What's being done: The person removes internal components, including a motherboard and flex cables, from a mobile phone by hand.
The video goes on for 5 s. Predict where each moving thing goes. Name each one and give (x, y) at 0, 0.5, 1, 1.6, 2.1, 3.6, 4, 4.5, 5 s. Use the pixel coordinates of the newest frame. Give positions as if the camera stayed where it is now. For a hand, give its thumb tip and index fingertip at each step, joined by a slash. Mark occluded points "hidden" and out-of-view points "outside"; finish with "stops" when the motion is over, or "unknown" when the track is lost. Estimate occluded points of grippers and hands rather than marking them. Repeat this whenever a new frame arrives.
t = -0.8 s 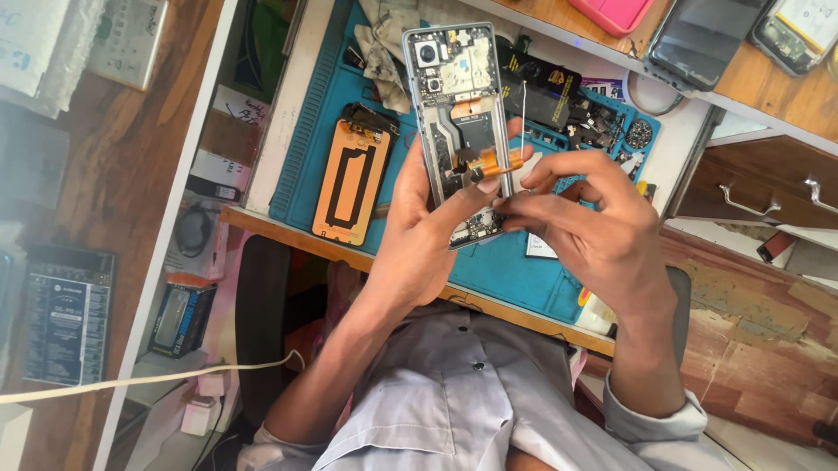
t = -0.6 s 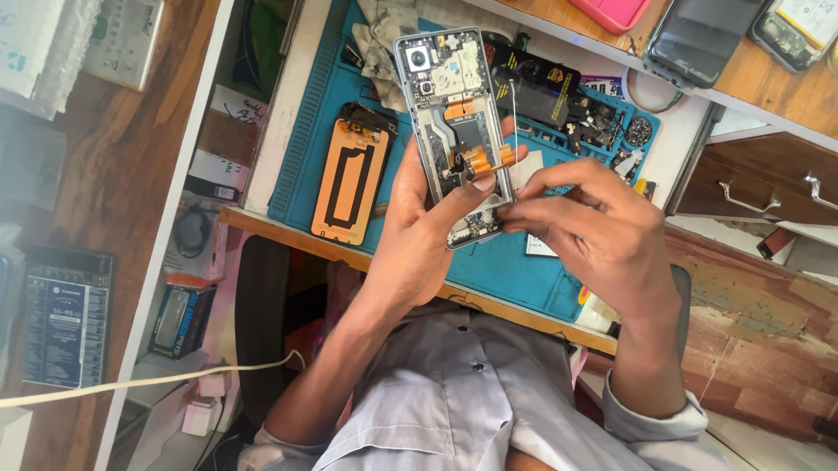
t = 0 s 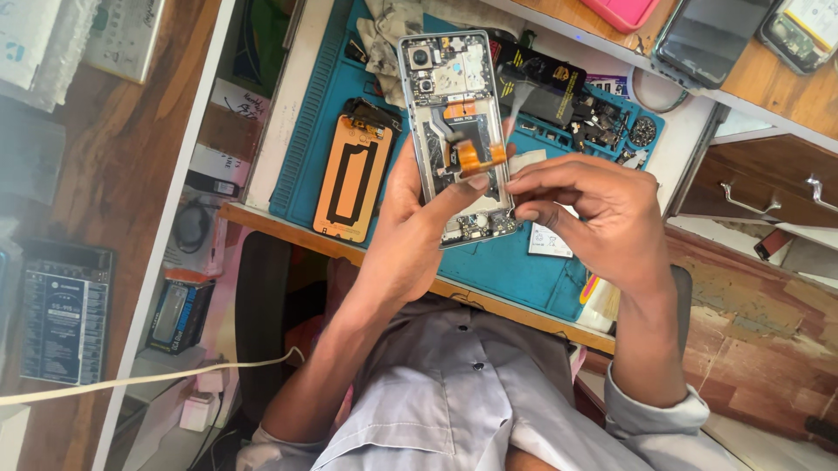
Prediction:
thin white antenna cable: (511, 133) (525, 148) (592, 167) (591, 163) (611, 171) (575, 194) (531, 142) (542, 135) (552, 138)
left hand: (484, 180)/(474, 116) (475, 175)/(469, 112) (482, 182)/(476, 113) (479, 182)/(480, 117) (480, 184)/(480, 124) (474, 182)/(473, 119) (496, 219)/(468, 110) (504, 232)/(467, 99) (502, 227)/(454, 101)
right hand: (521, 207)/(514, 182) (511, 223)/(496, 201) (522, 223)/(520, 202) (513, 225)/(508, 202) (511, 232)/(505, 209) (505, 247)/(490, 228) (511, 241)/(505, 215) (540, 224)/(557, 162) (518, 219)/(513, 202)

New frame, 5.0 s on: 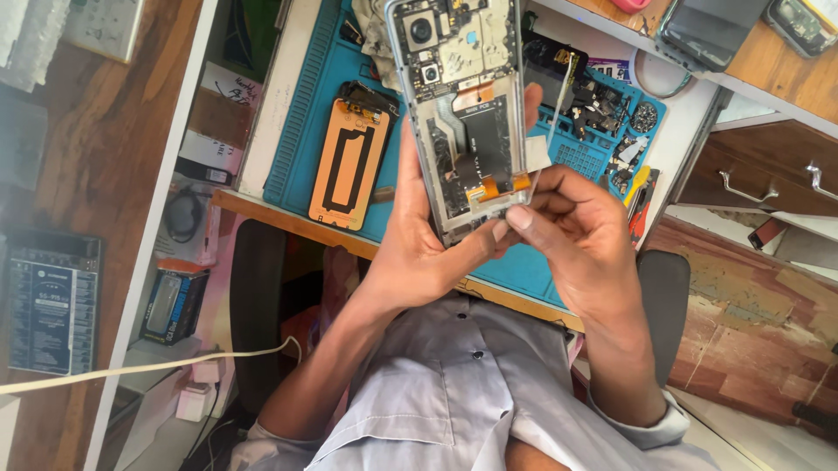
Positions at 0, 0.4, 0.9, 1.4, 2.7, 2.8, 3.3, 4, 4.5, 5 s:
opened smartphone with exposed internals: (465, 115) (450, 115) (468, 118) (471, 127) (498, 130) (498, 129) (501, 122) (486, 122) stops
thin white antenna cable: (553, 128) (545, 128) (557, 137) (548, 143) (581, 134) (572, 133) (572, 143) (560, 125) (556, 121) (553, 131)
left hand: (501, 220)/(451, 88) (502, 213)/(440, 89) (508, 212)/(458, 92) (496, 199)/(463, 89) (506, 193)/(495, 96) (508, 199)/(498, 95) (502, 208)/(496, 85) (494, 199)/(471, 82) (490, 195)/(473, 81) (490, 189)/(469, 77)
right hand: (517, 212)/(511, 194) (517, 219)/(510, 201) (530, 226)/(524, 205) (526, 227)/(525, 204) (508, 235)/(521, 198) (509, 240)/(523, 198) (560, 225)/(576, 167) (530, 211)/(511, 192) stops

